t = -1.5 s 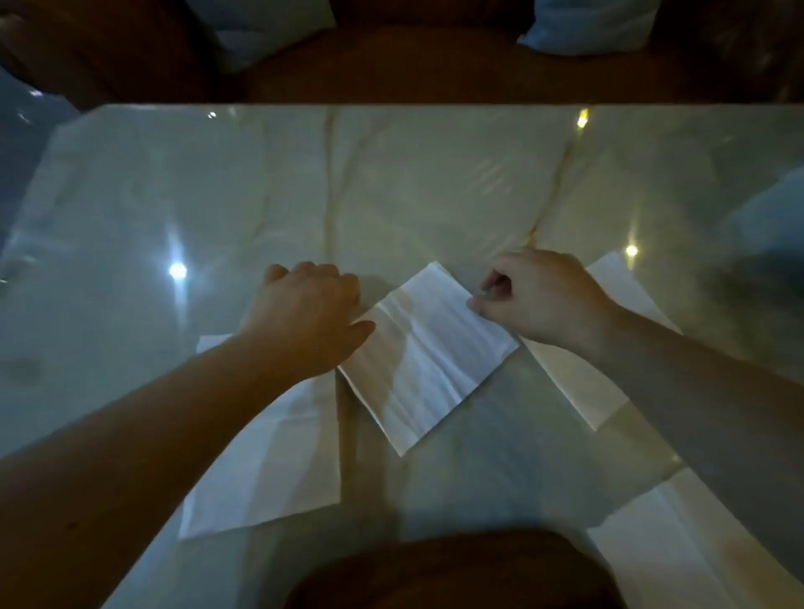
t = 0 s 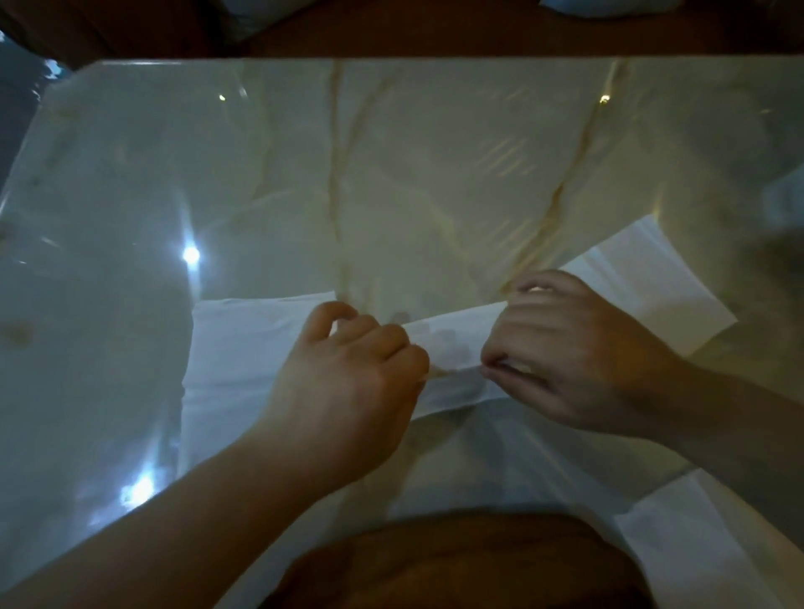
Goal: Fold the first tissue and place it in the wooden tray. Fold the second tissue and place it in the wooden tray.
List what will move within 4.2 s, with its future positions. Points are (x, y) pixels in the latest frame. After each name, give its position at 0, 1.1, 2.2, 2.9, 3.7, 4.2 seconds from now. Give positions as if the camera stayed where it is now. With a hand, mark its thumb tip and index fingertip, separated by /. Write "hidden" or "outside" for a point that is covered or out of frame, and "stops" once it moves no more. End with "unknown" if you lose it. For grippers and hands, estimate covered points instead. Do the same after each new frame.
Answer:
white paper tissue: (452, 358) (458, 436) outside stops
white paper tissue: (249, 383) (249, 383) (249, 383) (272, 387) (240, 444) (266, 427)
left hand: (405, 374)/(399, 377) (387, 393)/(378, 409) (241, 414)/(232, 383) (222, 311)/(221, 296) (189, 499)/(192, 457) (202, 402)/(193, 356)
right hand: (483, 359)/(494, 363) (513, 403)/(513, 372) (387, 425)/(394, 383) (321, 299)/(321, 291) (297, 472)/(312, 450) (300, 380)/(304, 359)

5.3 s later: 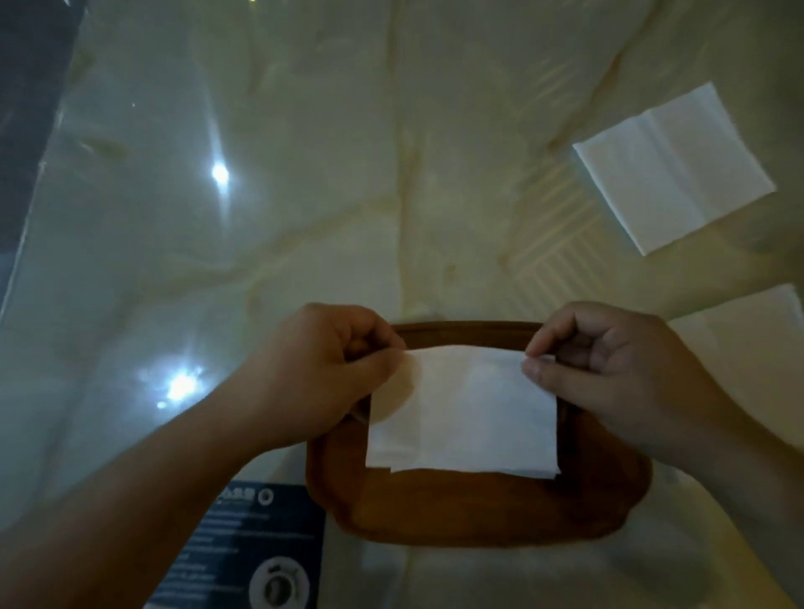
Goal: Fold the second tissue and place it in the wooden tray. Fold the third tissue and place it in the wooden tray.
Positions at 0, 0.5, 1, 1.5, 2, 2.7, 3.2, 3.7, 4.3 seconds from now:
white paper tissue: (675, 167) (675, 167) (675, 167) (675, 167) (657, 180) (640, 204) (631, 226) (622, 236) (585, 297)
left hand: (401, 347)/(412, 353) (414, 371)/(418, 368) (449, 311)/(447, 281) (603, 151)/(592, 122) (596, 153)/(576, 156) (600, 179)/(610, 89) (639, 248)/(591, 239) (582, 201)/(573, 189) (531, 247)/(537, 216)
right hand: (520, 367)/(531, 356) (529, 382)/(531, 384) (554, 328)/(559, 295) (718, 159)/(745, 124) (745, 150)/(760, 153) (700, 155)/(703, 165) (698, 242)/(708, 241) (676, 193)/(678, 177) (672, 255)/(689, 250)

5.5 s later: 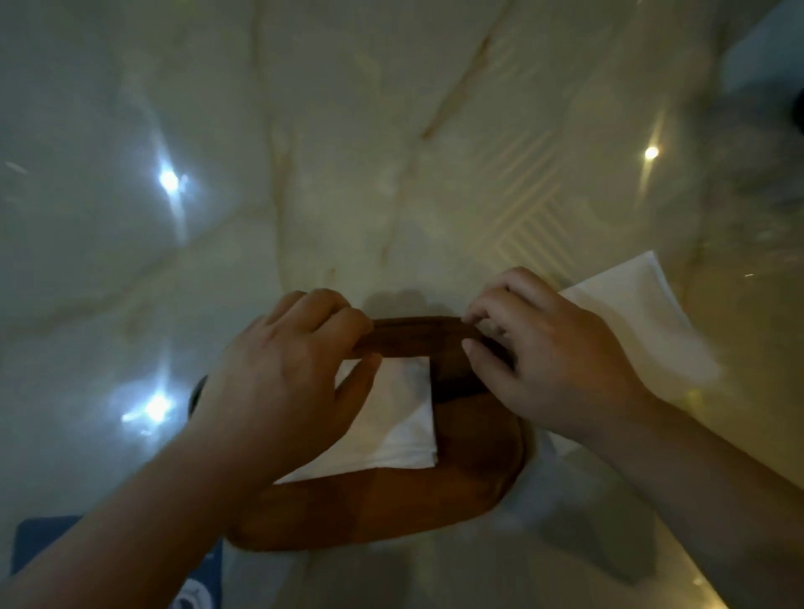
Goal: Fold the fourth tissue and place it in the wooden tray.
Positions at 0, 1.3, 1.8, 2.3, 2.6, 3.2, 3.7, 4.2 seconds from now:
white paper tissue: (634, 333) (618, 306) (629, 326) (611, 336) (600, 348) (589, 319) (364, 396) (347, 423)
left hand: (374, 355)/(363, 336) (580, 326)/(534, 322) (581, 296)/(566, 299) (551, 295)/(538, 291) (549, 317)/(540, 284) (535, 271)/(521, 281) (293, 349)/(289, 364) (280, 393)/(270, 403)
right hand: (461, 341)/(464, 324) (689, 232)/(691, 231) (691, 307)/(691, 309) (669, 300)/(674, 300) (630, 304)/(636, 291) (647, 276)/(664, 264) (418, 347)/(420, 331) (388, 379)/(386, 365)

